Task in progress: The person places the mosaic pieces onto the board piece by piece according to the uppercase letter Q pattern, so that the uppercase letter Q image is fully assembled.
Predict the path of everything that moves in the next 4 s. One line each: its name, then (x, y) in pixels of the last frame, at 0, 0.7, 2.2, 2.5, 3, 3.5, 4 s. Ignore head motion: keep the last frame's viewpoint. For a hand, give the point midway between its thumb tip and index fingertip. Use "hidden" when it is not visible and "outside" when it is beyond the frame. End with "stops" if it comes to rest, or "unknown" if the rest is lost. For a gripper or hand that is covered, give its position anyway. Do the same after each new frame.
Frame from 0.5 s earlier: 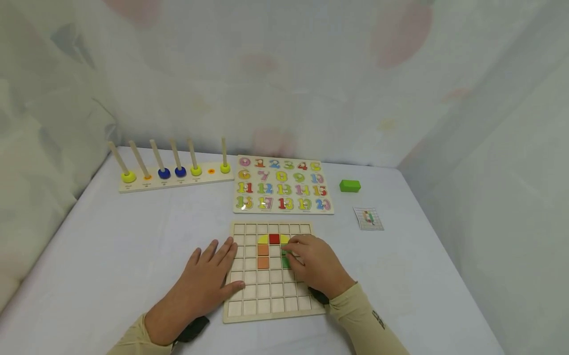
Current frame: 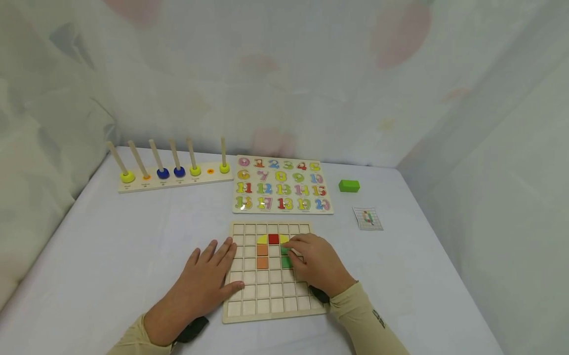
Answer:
green quarter-circle tile: hidden (325, 268) (291, 281) (290, 282) (289, 280) (286, 277) (286, 276)
right hand: (278, 252) (312, 239) (282, 274) (284, 281) (287, 282) (282, 284) (278, 274)

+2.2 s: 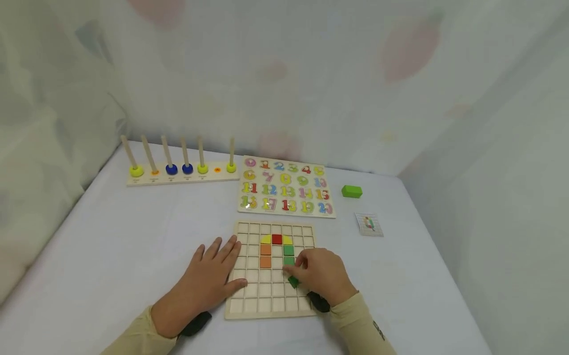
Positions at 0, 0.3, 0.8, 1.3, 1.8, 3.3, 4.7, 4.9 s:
red square tile: hidden hidden hidden hidden hidden (332, 263) (278, 275) (278, 275)
right hand: (285, 274) (286, 281) (289, 281) (284, 283) (281, 274) (321, 264) (326, 282) (327, 300)

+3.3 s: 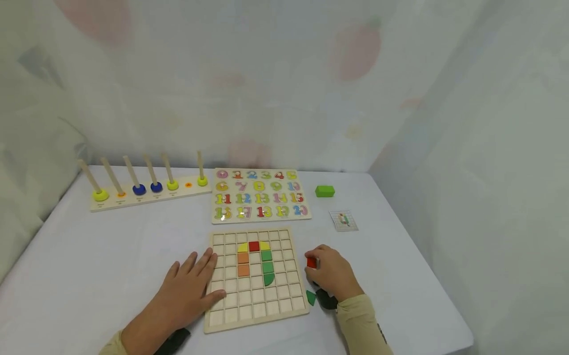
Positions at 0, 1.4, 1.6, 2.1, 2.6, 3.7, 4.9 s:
red square tile: (311, 262) (257, 281) stops
green quarter-circle tile: (311, 298) (311, 298) (311, 298) (311, 290) (250, 284) stops
right hand: (300, 264) (305, 281) (308, 299) (306, 293) (248, 289) (237, 290) unknown

